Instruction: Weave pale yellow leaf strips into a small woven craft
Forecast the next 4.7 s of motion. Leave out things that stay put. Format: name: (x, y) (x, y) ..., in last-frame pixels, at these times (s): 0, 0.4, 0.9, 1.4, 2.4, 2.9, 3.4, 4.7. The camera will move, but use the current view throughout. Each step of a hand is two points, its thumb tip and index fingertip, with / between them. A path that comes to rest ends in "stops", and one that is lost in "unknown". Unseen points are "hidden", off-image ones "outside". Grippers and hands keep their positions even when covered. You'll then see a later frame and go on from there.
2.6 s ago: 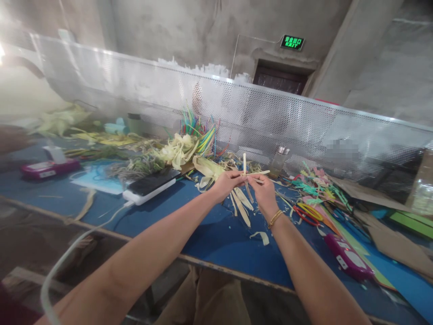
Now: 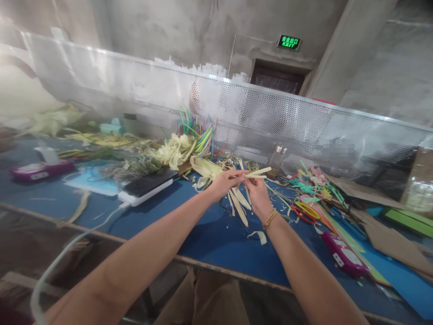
pale yellow woven leaf strips: (246, 176) (245, 175) (240, 173) (238, 172) (243, 177) (245, 177) (245, 176) (239, 176)
left hand: (246, 179)/(248, 174) (244, 176)/(247, 173) (240, 174)/(242, 171) (240, 174)/(240, 172) (241, 180)/(241, 179) (245, 178)/(243, 175) (244, 177)/(243, 174) (240, 177)/(237, 176)

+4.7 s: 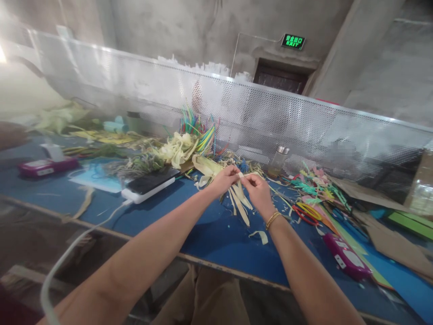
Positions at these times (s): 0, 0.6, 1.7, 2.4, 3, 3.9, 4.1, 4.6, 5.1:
pale yellow woven leaf strips: (241, 175) (241, 179) (242, 178) (242, 178) (243, 181) (246, 182) (246, 181) (248, 179) (245, 181)
left hand: (242, 176)/(239, 176) (241, 181)/(239, 178) (238, 181)/(239, 180) (240, 179)/(239, 178) (245, 188)/(243, 182) (248, 181)/(246, 189) (248, 183)/(245, 189) (247, 182)/(246, 180) (243, 184)/(241, 182)
right hand: (243, 178)/(243, 185) (243, 182)/(246, 191) (242, 183)/(239, 191) (246, 181)/(245, 182) (245, 183)/(245, 187) (254, 173)/(253, 180) (247, 179)/(247, 184) (258, 174)/(259, 181) (246, 180)/(245, 180)

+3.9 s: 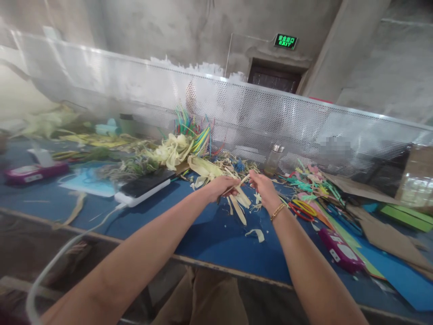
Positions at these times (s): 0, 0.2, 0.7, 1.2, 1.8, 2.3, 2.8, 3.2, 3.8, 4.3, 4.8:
left hand: (243, 180)/(242, 188) (243, 182)/(240, 188) (242, 181)/(241, 179) (239, 184)/(237, 182) (246, 183)/(246, 183) (245, 181)/(246, 180) (243, 187)/(240, 191) (242, 186)/(239, 188) (243, 180)/(244, 180) (243, 184)/(242, 187) (241, 181)/(240, 182)
right hand: (249, 172)/(248, 178) (242, 178)/(243, 183) (253, 173)/(254, 180) (242, 179)/(240, 179) (242, 177)/(244, 181) (243, 176)/(244, 179) (246, 175)/(248, 174) (243, 178)/(242, 180) (245, 175)/(245, 178) (245, 174)/(243, 178) (248, 179)/(248, 181)

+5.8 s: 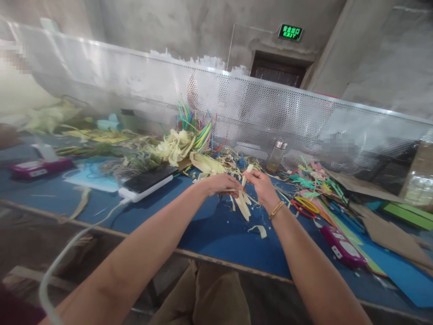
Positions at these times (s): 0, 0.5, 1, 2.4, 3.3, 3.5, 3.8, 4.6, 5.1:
pale yellow woven leaf strips: (244, 181) (244, 177) (243, 166) (243, 179) (240, 184) (238, 181) (248, 170) (243, 181) (243, 183)
left hand: (244, 185)/(244, 189) (239, 168)/(240, 175) (239, 167)/(241, 168) (245, 181)/(242, 187) (239, 175)/(236, 177) (234, 166)/(234, 171) (237, 164)/(237, 174) (248, 181)/(247, 184) (246, 184)/(243, 186)
right hand: (246, 173)/(247, 177) (255, 169)/(260, 170) (254, 169)/(260, 171) (247, 174)/(250, 178) (248, 182)/(244, 181) (249, 187)/(248, 190) (255, 171)/(252, 174) (247, 174)/(245, 177) (250, 171)/(249, 176)

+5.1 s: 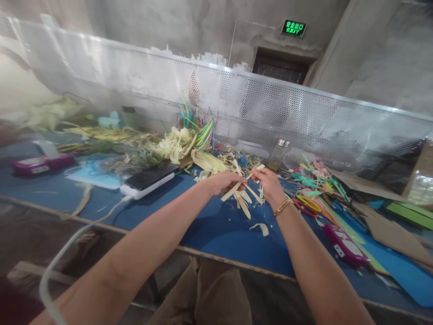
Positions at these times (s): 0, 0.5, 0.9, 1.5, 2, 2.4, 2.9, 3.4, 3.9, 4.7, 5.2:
pale yellow woven leaf strips: (245, 181) (249, 172) (248, 166) (245, 177) (245, 178) (244, 179) (249, 173) (248, 176) (245, 178) (252, 167) (243, 166)
left hand: (248, 182)/(245, 184) (245, 178)/(249, 171) (247, 174)/(248, 163) (249, 173)/(249, 177) (247, 178)/(245, 181) (248, 178)/(246, 181) (246, 176)/(249, 173) (249, 176)/(250, 176) (249, 179)/(245, 181) (248, 182)/(253, 167) unknown
right hand: (252, 168)/(251, 174) (262, 164)/(260, 168) (259, 164)/(258, 166) (252, 171)/(249, 173) (251, 170)/(251, 172) (249, 171)/(250, 173) (256, 168)/(257, 170) (261, 164)/(252, 170) (252, 169)/(251, 173) (266, 162)/(260, 166) (257, 165)/(253, 171)

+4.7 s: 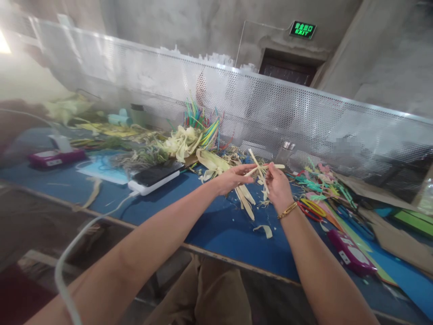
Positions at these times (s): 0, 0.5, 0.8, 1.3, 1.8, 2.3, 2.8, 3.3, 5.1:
pale yellow woven leaf strips: (258, 168) (249, 167) (251, 173) (250, 177) (250, 177) (252, 171) (251, 172) (249, 173) (250, 158)
right hand: (272, 163)/(266, 167) (263, 166)/(258, 172) (273, 164)/(260, 170) (254, 172)/(255, 177) (254, 171)/(256, 176) (258, 170)/(253, 174) (250, 175)/(248, 173) (252, 173)/(250, 177) (244, 164)/(245, 162)

